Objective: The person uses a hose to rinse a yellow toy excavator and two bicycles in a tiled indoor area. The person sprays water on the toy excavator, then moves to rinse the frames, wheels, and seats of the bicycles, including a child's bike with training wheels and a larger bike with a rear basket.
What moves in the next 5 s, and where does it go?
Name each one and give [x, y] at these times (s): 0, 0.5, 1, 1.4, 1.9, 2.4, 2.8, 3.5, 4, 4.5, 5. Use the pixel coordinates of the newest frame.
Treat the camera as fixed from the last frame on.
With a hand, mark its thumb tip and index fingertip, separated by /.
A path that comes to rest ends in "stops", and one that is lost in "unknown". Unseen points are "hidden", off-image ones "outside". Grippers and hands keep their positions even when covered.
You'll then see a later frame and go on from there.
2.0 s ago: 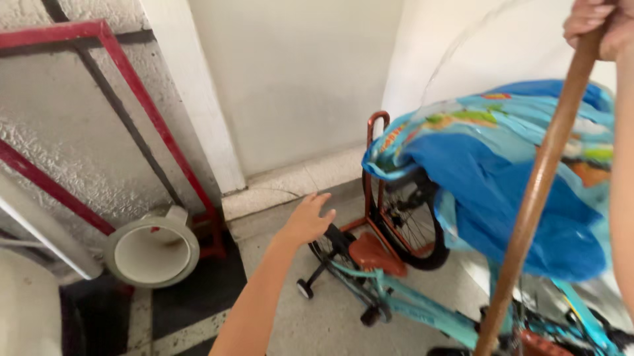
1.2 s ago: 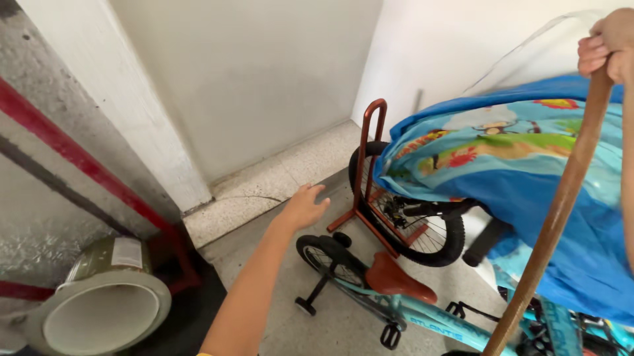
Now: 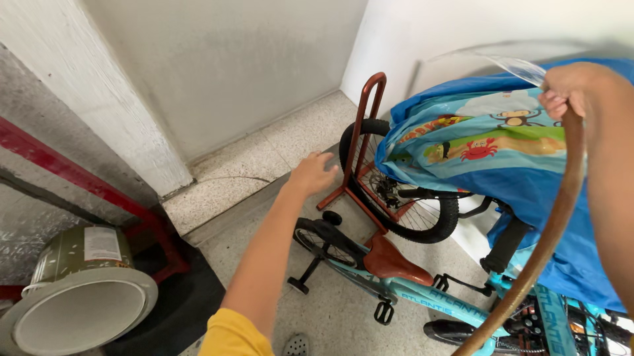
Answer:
brown garden hose: [553, 229] [528, 264] [396, 241] [374, 247] [397, 261] [402, 274] [405, 284] [402, 292] [390, 296] [392, 292] [397, 291]
left hand: [335, 168]/[330, 154] [332, 176]/[326, 162] [285, 211]/[280, 204] [269, 247]/[263, 240] [275, 265]/[269, 257] [274, 264]/[269, 252] [278, 255]/[273, 243] [277, 258]/[271, 246] [271, 275]/[266, 264] [265, 285]/[258, 273] [267, 284]/[260, 273]
right hand: [549, 96]/[553, 90] [485, 118]/[492, 120] [380, 158]/[379, 168] [366, 178]/[361, 186] [373, 199]/[377, 209] [371, 209]/[372, 215] [367, 210]/[371, 218] [350, 217]/[358, 227] [329, 234]/[339, 241] [337, 220]/[344, 227] [344, 219]/[348, 226]

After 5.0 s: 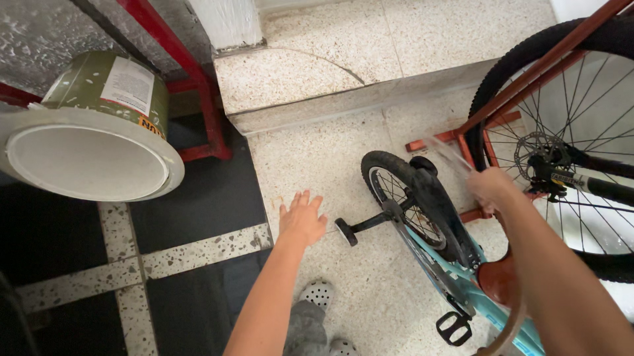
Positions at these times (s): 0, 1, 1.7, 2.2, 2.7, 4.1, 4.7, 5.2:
brown garden hose: [513, 321] [479, 325] [427, 278] [439, 330] outside outside outside outside
left hand: [323, 216]/[319, 197] [318, 221]/[313, 201] [369, 260]/[368, 262] [441, 340]/outside outside outside outside [566, 343]/[550, 331]
right hand: [470, 176]/[473, 188] [398, 183]/[412, 200] [392, 216]/[398, 232] [424, 240]/[422, 261] [432, 280]/[423, 297] outside outside outside

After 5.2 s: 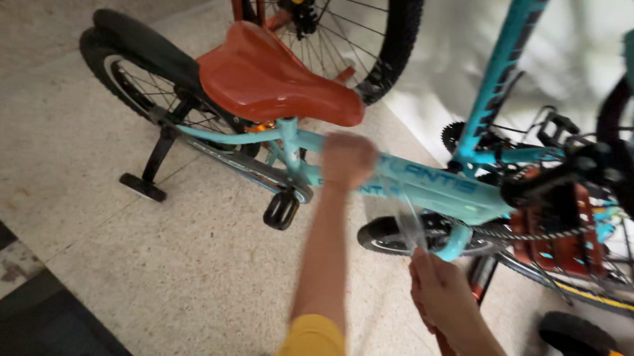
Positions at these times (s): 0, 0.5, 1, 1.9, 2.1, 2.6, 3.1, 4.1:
brown garden hose: [443, 346] [390, 332] [343, 319] [267, 284] [275, 275] [315, 304] [356, 347] outside
left hand: [376, 153]/[364, 155] [348, 152]/[340, 143] [255, 184]/[241, 167] [171, 154]/[186, 165] [169, 162]/[167, 158] [213, 169]/[214, 164] [294, 222]/[283, 193] [341, 317]/[350, 276]
right hand: [419, 254]/[415, 284] [390, 271]/[387, 288] [293, 244]/[298, 271] [210, 227]/[221, 256] [220, 194]/[229, 222] [274, 223]/[274, 246] [310, 265]/[313, 294] outside

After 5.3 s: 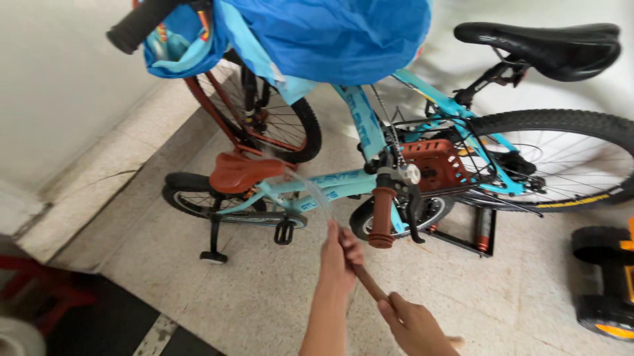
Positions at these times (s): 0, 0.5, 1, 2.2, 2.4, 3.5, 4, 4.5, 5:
brown garden hose: [368, 282] [300, 241] [134, 167] [278, 81] [273, 82] [135, 15] [77, 101] [103, 157] [152, 250]
left hand: [332, 223]/[346, 236] [274, 137]/[286, 160] outside outside/[313, 17] outside/[312, 16] outside outside/[76, 16] [80, 54]/[84, 69] [83, 184]/[99, 190]
right hand: [385, 305]/[392, 310] [302, 272]/[311, 289] [149, 78]/[167, 55] outside [354, 32]/[371, 3] outside [152, 11]/outside [118, 41]/[133, 55] [92, 154]/[111, 155]

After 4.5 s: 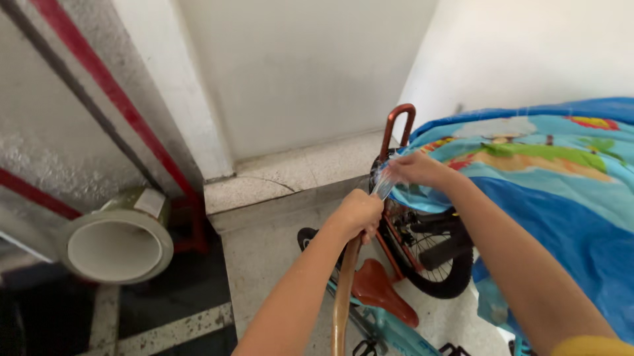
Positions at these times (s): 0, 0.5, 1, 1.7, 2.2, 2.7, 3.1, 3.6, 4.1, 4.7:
brown garden hose: [344, 292] [304, 335] [242, 312] [286, 284] [353, 247] [364, 252] [375, 256] [365, 244] [374, 249] [322, 250]
blue cartoon-print deflated pool: [540, 193] [540, 193] [540, 193] [540, 193] [496, 193] [485, 199] [486, 198] [486, 198] [489, 200] [562, 297]
left hand: [379, 198]/[376, 217] [296, 240]/[302, 254] [224, 266]/[238, 277] [284, 219]/[282, 216] [389, 191]/[380, 196] [390, 194]/[389, 203] [405, 203]/[406, 205] [402, 189]/[399, 196] [407, 187]/[413, 205] [318, 206]/[316, 202]
right hand: [394, 165]/[392, 173] [327, 254]/[332, 250] [241, 323]/[242, 329] [416, 212]/[415, 220] [430, 205]/[435, 192] [423, 219]/[438, 201] [423, 221]/[438, 199] [417, 225]/[428, 207] [430, 222]/[435, 208] [322, 259]/[318, 270]

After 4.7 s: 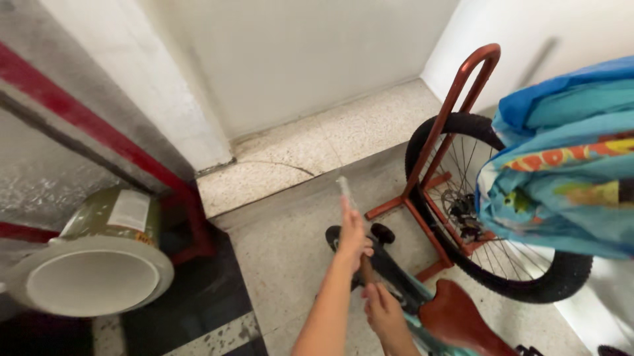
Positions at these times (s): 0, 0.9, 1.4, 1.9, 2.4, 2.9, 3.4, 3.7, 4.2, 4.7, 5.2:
brown garden hose: [368, 272] outside outside outside outside outside outside outside outside outside outside
turquoise child's bike with training wheels: [446, 326] [446, 326] [446, 326] [446, 326] [446, 326] [446, 326] [483, 339] [478, 333] [492, 338] [490, 335] [489, 345]
left hand: [356, 211]/[348, 202] [258, 335]/[250, 311] outside/[293, 332] [444, 351]/[441, 341] outside outside [444, 311]/[415, 276] [420, 283]/[394, 258] [414, 273]/[396, 254] [414, 259]/[390, 244] [403, 263]/[388, 239]
right hand: [371, 285]/[363, 296] outside outside outside outside outside outside outside outside outside outside

